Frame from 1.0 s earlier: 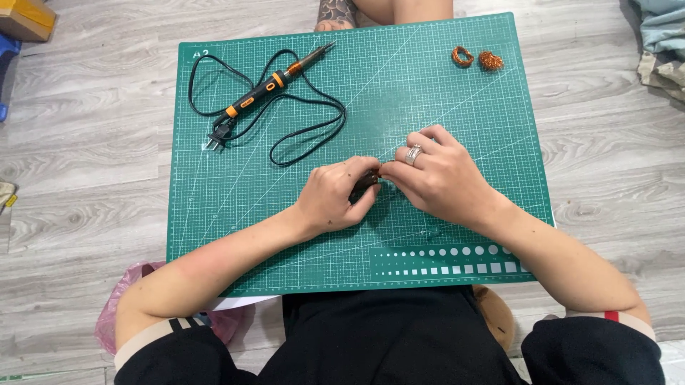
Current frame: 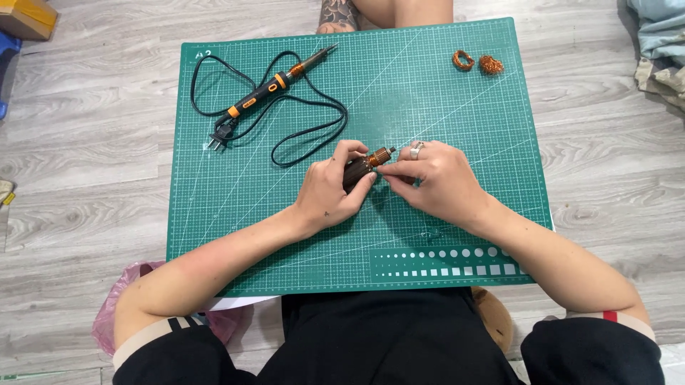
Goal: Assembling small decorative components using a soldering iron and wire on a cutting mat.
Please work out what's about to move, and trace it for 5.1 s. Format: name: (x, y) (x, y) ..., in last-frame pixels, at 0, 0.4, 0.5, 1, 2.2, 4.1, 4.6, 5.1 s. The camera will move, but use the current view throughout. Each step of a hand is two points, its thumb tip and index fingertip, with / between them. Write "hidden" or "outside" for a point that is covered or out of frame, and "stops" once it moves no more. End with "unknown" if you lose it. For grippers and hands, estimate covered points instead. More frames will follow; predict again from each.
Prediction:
dark cylindrical tool with copper coil tip: (365, 166) (364, 162) (364, 163) (366, 170) (379, 177) (367, 154) stops
left hand: (370, 174)/(365, 152) (368, 172)/(363, 151) (369, 169)/(364, 151) (375, 177)/(377, 161) (393, 181)/(393, 164) (377, 158)/(370, 147) stops
right hand: (389, 173)/(386, 174) (394, 169)/(391, 170) (394, 170)/(392, 170) (397, 168)/(392, 165) (397, 156)/(398, 162) unknown

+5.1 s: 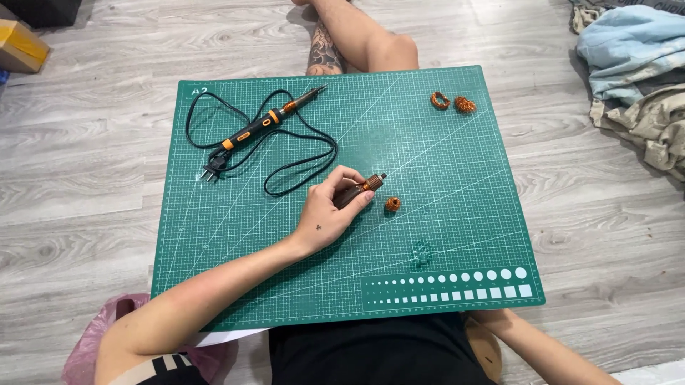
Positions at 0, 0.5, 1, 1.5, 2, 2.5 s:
dark cylindrical tool with copper coil tip: (361, 190) (366, 198) (346, 177) (342, 177) (338, 179) hidden
black smartphone: hidden hidden (468, 162) (402, 145) (379, 166) (366, 174)
left hand: (372, 194)/(364, 184) (373, 203)/(370, 186) (350, 182)/(349, 171) (344, 184)/(347, 165) (337, 186)/(346, 161) (339, 164)/(338, 154)
right hand: outside/(425, 370) (485, 343)/(461, 320) (476, 218)/(460, 193) (412, 185)/(395, 139) (396, 201)/(376, 157) (403, 178)/(357, 166)

